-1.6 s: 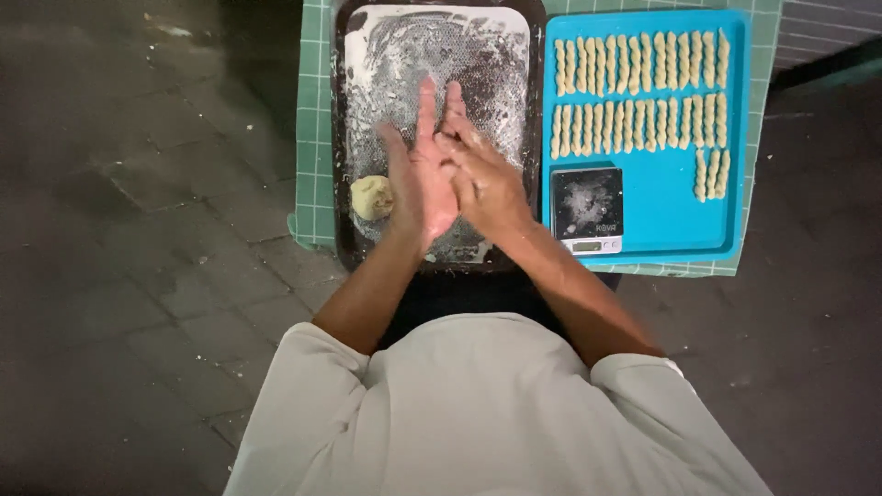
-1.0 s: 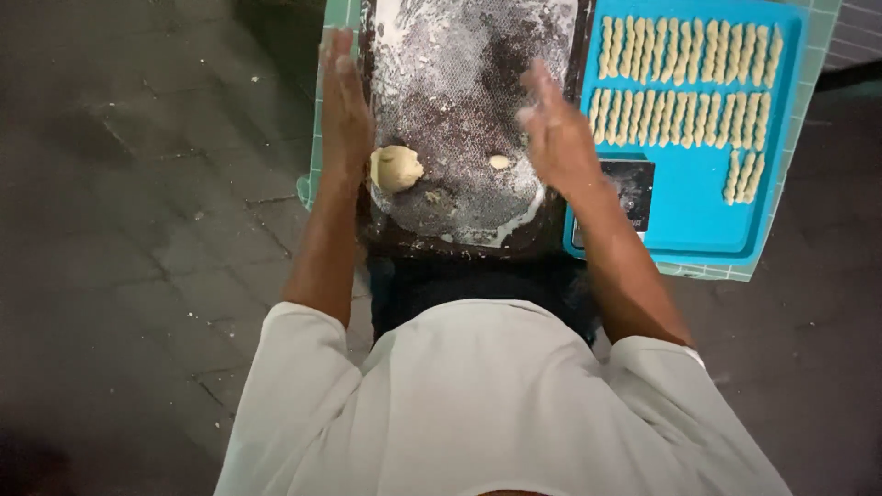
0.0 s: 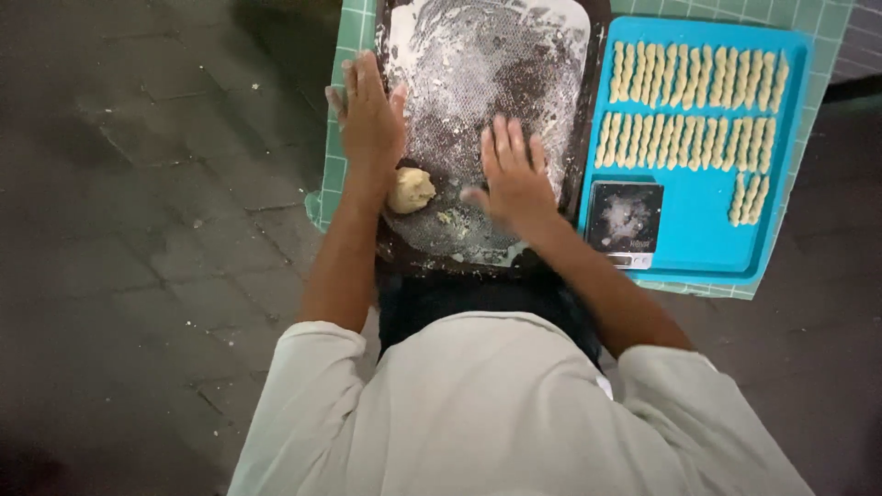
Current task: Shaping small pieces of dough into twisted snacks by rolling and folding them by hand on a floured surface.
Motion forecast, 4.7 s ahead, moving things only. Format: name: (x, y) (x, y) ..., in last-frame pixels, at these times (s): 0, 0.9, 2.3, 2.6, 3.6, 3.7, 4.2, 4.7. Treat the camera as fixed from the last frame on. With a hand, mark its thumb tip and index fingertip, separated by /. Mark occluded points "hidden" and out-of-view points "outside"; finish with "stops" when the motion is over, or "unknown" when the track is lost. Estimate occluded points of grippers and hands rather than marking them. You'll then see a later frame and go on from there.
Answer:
small dough piece: hidden hidden hidden (516, 174) (510, 116) (506, 112) (509, 125) (505, 124)
right hand: (458, 178)/(485, 115) (461, 213)/(488, 156) (454, 98)/(486, 36) (458, 220)/(476, 162) (473, 174)/(499, 129) (478, 150)/(508, 105) (468, 183)/(499, 130) (458, 177)/(489, 119)

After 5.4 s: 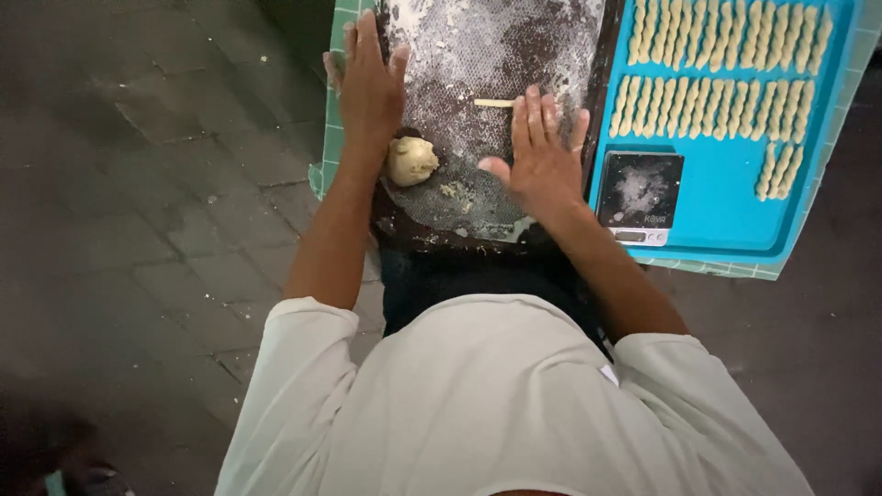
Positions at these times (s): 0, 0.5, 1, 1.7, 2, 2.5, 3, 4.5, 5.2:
right hand: (480, 156)/(516, 97) (466, 159)/(500, 95) (479, 146)/(518, 86) (461, 167)/(495, 105) (451, 131)/(486, 67) (482, 138)/(520, 79) (474, 157)/(511, 95) (554, 108)/(556, 104) (489, 164)/(478, 155)

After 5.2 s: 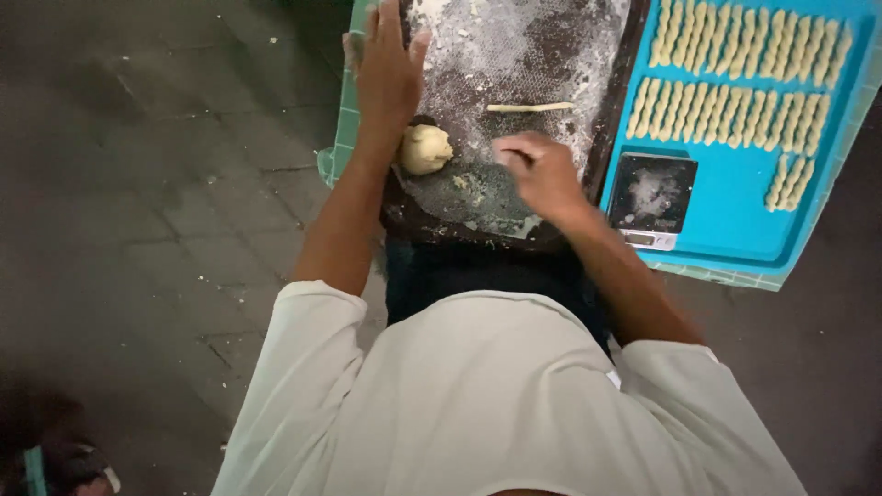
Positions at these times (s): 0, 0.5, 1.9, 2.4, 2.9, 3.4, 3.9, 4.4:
small dough piece: (531, 107) (531, 107) (533, 98) (529, 111) (528, 123) (530, 121) (529, 126) (524, 124)
left hand: (424, 35)/outside (426, 36)/outside (424, 35)/outside (422, 33)/outside (421, 34)/outside (421, 32)/outside (414, 31)/outside (427, 57)/(423, 25)
right hand: (505, 157)/(494, 146) (489, 143)/(471, 129) (463, 148)/(495, 84) (498, 156)/(542, 95) (498, 171)/(538, 112) (490, 169)/(523, 111) (614, 132)/(610, 117) (531, 126)/(534, 124)

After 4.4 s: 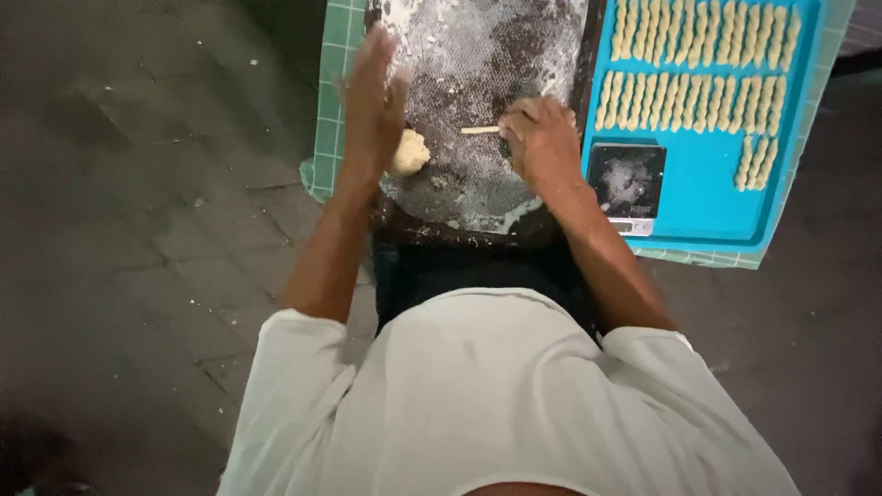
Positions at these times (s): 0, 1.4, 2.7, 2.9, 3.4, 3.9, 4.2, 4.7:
small dough piece: (496, 130) (541, 140) (534, 140) (529, 137) (524, 153) (518, 165) stops
left hand: (398, 71)/(393, 42) (524, 157)/(526, 146) (516, 159)/(521, 142) (507, 152)/(509, 140) (499, 152)/(502, 141) (503, 157)/(506, 149) (492, 153)/(499, 149) (504, 158)/(505, 147)
right hand: (503, 130)/(506, 129) (560, 130)/(558, 107) (543, 135)/(545, 110) (543, 134)/(549, 119) (532, 165)/(530, 144) (534, 159)/(536, 151) (517, 182)/(528, 157) (529, 168)/(532, 159)

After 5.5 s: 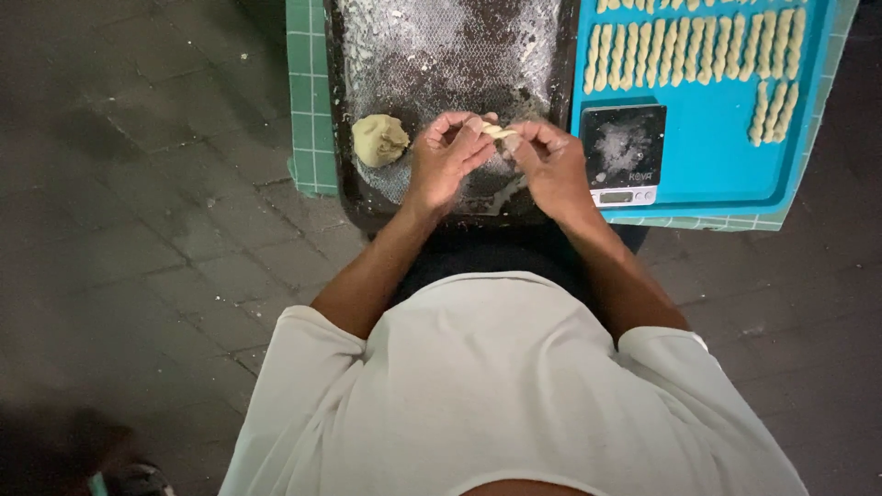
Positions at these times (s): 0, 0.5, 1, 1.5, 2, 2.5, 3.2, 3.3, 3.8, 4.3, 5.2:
small dough piece: (498, 132) (495, 131) (505, 125) (559, 123) (740, 126) (743, 109) (748, 104) (752, 104) (746, 125) (755, 110) (749, 115)
left hand: (480, 124)/(480, 115) (474, 118)/(475, 117) (480, 119)/(482, 113) (544, 114)/(543, 111) (732, 105)/(734, 100) (733, 84)/(741, 76) (732, 81)/(749, 64) (728, 94)/(754, 67) (738, 115)/(748, 116) (728, 95)/(756, 90) (727, 83)/(752, 88)
right hand: (510, 139)/(510, 130) (503, 144)/(510, 136) (528, 131)/(528, 121) (586, 137)/(578, 135) (752, 151)/(737, 151) (767, 133)/(759, 133) (769, 130)/(760, 132) (777, 134)/(761, 133) (757, 154)/(759, 151) (751, 141)/(755, 136) (755, 144)/(756, 137)

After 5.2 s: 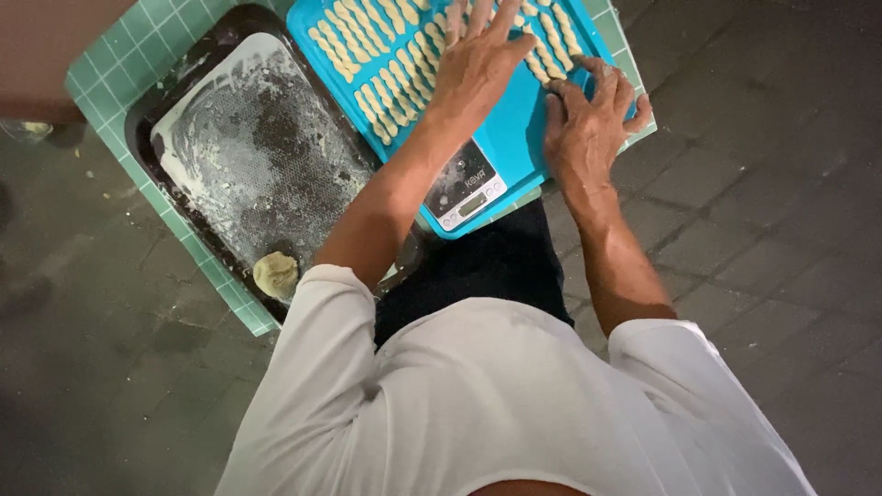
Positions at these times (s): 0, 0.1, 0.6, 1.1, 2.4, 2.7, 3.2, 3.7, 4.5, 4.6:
large dough ball: (276, 274) (276, 274) (276, 274) (276, 274) (283, 260) (288, 255) (279, 267) (276, 274) (290, 262) (287, 262)
left hand: (510, 46)/(531, 37) (512, 45)/(523, 35) (499, 47)/(518, 36) (484, 64)/(518, 44) (313, 259)/(270, 237) (291, 256)/(268, 238) (265, 266)/(256, 245) (264, 272)/(244, 250) (287, 258)/(269, 246) (285, 259)/(269, 247)
right hand: (553, 91)/(551, 84) (554, 90)/(549, 84) (575, 93)/(567, 86) (578, 102)/(566, 94) (391, 262)/(392, 260) (384, 253)/(388, 254) (323, 260)/(317, 257) (263, 274)/(257, 271) (308, 256)/(298, 251) (307, 263)/(297, 258)

